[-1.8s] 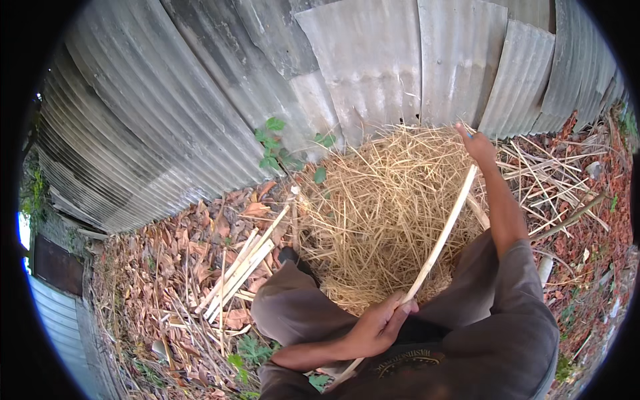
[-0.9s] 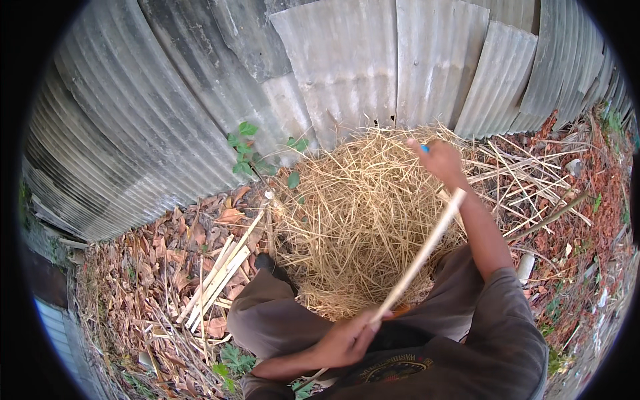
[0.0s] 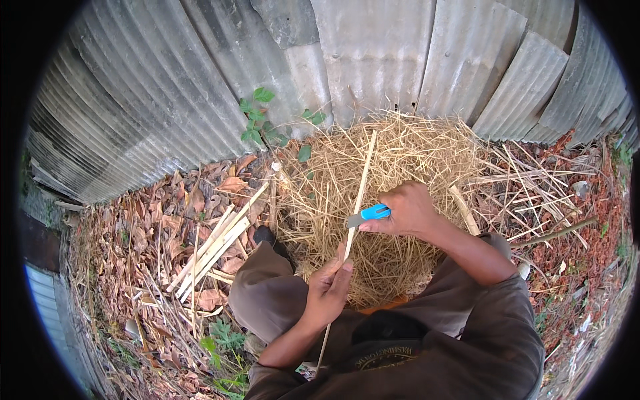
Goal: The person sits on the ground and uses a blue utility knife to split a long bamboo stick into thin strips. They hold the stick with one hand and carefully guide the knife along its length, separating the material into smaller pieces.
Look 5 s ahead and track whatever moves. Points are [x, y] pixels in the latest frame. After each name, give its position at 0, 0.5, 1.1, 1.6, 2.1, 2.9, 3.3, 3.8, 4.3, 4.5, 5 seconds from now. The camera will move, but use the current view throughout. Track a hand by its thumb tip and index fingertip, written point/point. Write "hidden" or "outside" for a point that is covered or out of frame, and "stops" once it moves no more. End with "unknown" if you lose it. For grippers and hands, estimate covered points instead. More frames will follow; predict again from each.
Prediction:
long flat bamboo strip: [347, 251] [358, 254] [355, 250] [360, 257] [354, 257] [356, 258] [355, 261] [354, 252] [379, 278] [367, 258] [384, 218]
blue utility knife: [372, 213] [394, 167] [382, 214] [399, 174] [381, 203] [397, 178] [388, 192] [378, 200] [460, 128] [434, 153] [429, 159]
left hand: [351, 266]/[350, 243] [360, 266]/[359, 243] [355, 265]/[356, 244] [359, 276]/[362, 256] [355, 272]/[355, 250] [355, 275]/[352, 250] [355, 278]/[355, 255] [355, 268]/[356, 249] [370, 291]/[377, 271] [364, 273]/[370, 253] [388, 221]/[394, 217]
right hand: [361, 232]/[396, 213] [383, 180]/[413, 174] [371, 231]/[402, 217] [385, 186]/[418, 186] [369, 218]/[402, 209] [383, 188]/[416, 191] [375, 204]/[407, 205] [368, 217]/[402, 204] [445, 116]/[460, 144] [420, 151]/[435, 174] [405, 160]/[401, 170]

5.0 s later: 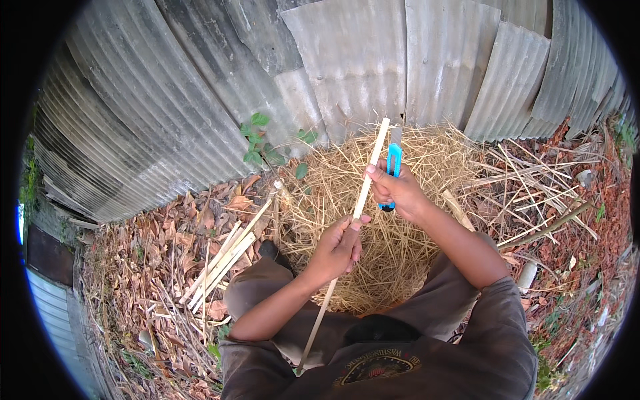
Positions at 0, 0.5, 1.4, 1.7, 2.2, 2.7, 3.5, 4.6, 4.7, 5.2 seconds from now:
long flat bamboo strip: [355, 222] [343, 227] [342, 237] [343, 242] [336, 243] [343, 249] [326, 236] [339, 235] [345, 245] [333, 239]
blue utility knife: [394, 165] [368, 205] [369, 178] [376, 162] [361, 205] [369, 174] [356, 214] [357, 198] [373, 167] [366, 205]
left hand: [357, 224]/[367, 221] [349, 227]/[359, 225] [347, 239]/[356, 232] [348, 246]/[357, 238] [339, 246]/[347, 235] [347, 252]/[354, 242] [329, 239]/[337, 228] [342, 240]/[347, 226] [349, 250]/[355, 236] [331, 244]/[345, 249]
right hand: [370, 168]/[369, 178] [353, 222]/[387, 207] [357, 192]/[388, 179] [366, 167]/[396, 168] [351, 221]/[380, 204] [357, 185]/[387, 178] [345, 229]/[375, 214] [346, 215]/[378, 193] [359, 177]/[393, 177] [352, 216]/[382, 206]

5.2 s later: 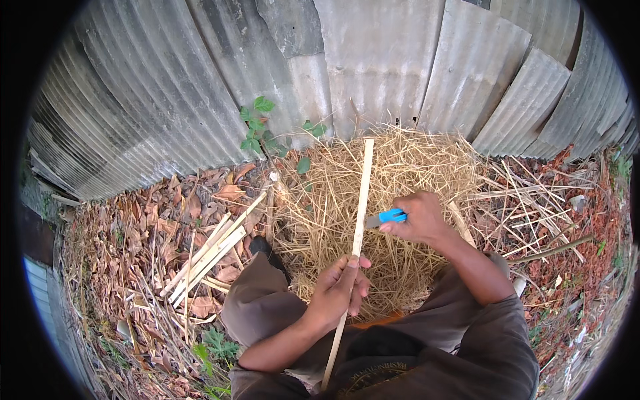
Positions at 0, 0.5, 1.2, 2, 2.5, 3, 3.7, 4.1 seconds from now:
long flat bamboo strip: [356, 254] [358, 256] [358, 252] [362, 263] [364, 269] [349, 267] [369, 242] [369, 233]
blue utility knife: [390, 216] [376, 229] [378, 208] [413, 176] [396, 175] [436, 154] [393, 195] [392, 199]
left hand: [355, 260]/[368, 265] [360, 264]/[364, 275] [363, 260]/[366, 270] [364, 274]/[371, 279] [369, 276]/[371, 283] [352, 275]/[361, 279] [370, 229]/[372, 250] [371, 232]/[371, 254]
right hand: [377, 229]/[405, 218] [364, 249]/[400, 228] [369, 228]/[400, 201] [402, 182]/[424, 189] [384, 186]/[411, 181] [418, 148]/[436, 171] [378, 213]/[405, 201] [379, 217]/[411, 203]

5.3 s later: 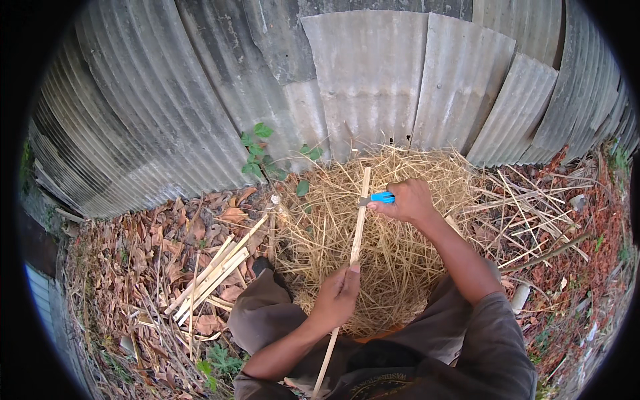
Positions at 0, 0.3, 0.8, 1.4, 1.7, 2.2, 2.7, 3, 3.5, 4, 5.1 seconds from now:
blue utility knife: [380, 198] [401, 185] [368, 236] [376, 217] [393, 180] [369, 235] [391, 214] [385, 205] [371, 237] [370, 243] [372, 247]
left hand: [357, 269]/[354, 287] [351, 269]/[350, 287] [353, 268]/[352, 285] [354, 278]/[351, 295] [366, 286]/[361, 302] [352, 273]/[351, 290] [349, 267]/[349, 288] [356, 275]/[354, 292] [356, 279]/[355, 296] [353, 287]/[351, 294] [350, 276]/[349, 297]
right hand: [369, 208]/[397, 202] [387, 191]/[411, 200] [356, 245]/[389, 230] [365, 228]/[396, 216] [387, 180]/[415, 187] [357, 250]/[389, 234] [370, 227]/[398, 224] [367, 223]/[400, 220] [361, 242]/[393, 233] [357, 265]/[390, 246] [360, 260]/[391, 241]

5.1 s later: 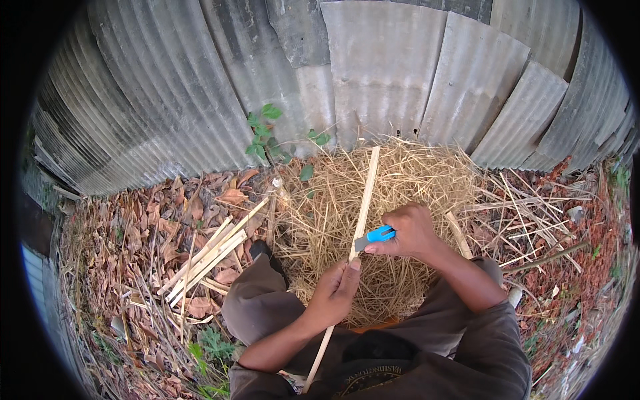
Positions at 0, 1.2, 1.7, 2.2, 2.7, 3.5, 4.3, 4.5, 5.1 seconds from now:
long flat bamboo strip: [353, 257] [356, 268] [350, 262] [353, 265] [353, 262] [359, 275] [355, 260] [354, 255] [371, 270]
blue utility knife: [378, 235] [390, 199] [374, 221] [395, 180] [380, 235] [397, 191] [380, 222] [378, 221] [433, 161]
left hand: [356, 263]/[353, 284] [355, 270]/[352, 289] [352, 265]/[351, 283] [359, 274]/[356, 292] [356, 267]/[355, 288] [363, 280]/[359, 299] [362, 266]/[364, 263] [361, 267]/[363, 258] [374, 294]/[379, 274]
right hand: [366, 247]/[397, 230] [371, 215]/[400, 219] [360, 235]/[390, 227] [388, 178]/[415, 189] [371, 238]/[397, 229] [378, 207]/[404, 211] [368, 232]/[399, 223] [365, 239]/[399, 225] [415, 152]/[431, 180]

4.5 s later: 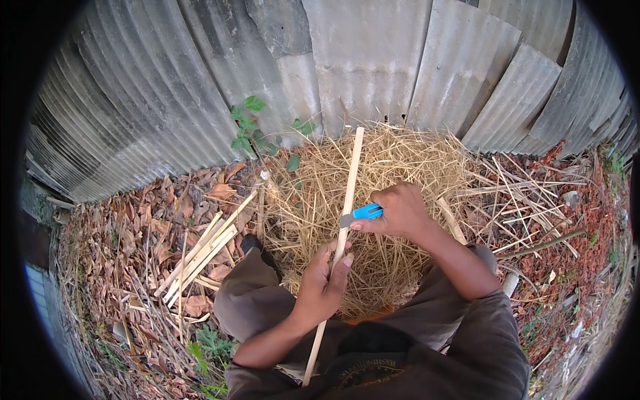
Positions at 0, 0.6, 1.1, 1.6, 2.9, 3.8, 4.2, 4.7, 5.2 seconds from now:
long flat bamboo strip: [340, 249] [359, 264] [345, 255] [339, 253] [341, 250] [349, 261] [331, 255] [342, 260] [341, 260]
blue utility knife: [365, 212] [421, 148] [374, 203] [366, 203] [364, 213] [384, 166] [386, 196] [364, 221] [366, 204]
left hand: [347, 261]/[350, 251] [363, 288]/[367, 267] [349, 267]/[346, 238] [347, 260]/[345, 234] [343, 257]/[354, 242] [353, 269]/[367, 260] [331, 261]/[346, 252] [344, 268]/[356, 258] [349, 274]/[357, 262]
right hand: [351, 232]/[387, 216] [402, 139]/[420, 167] [358, 224]/[394, 211] [353, 223]/[387, 202] [350, 230]/[383, 217] [376, 163]/[402, 171] [374, 202]/[399, 199] [355, 226]/[388, 216] [360, 205]/[392, 201]

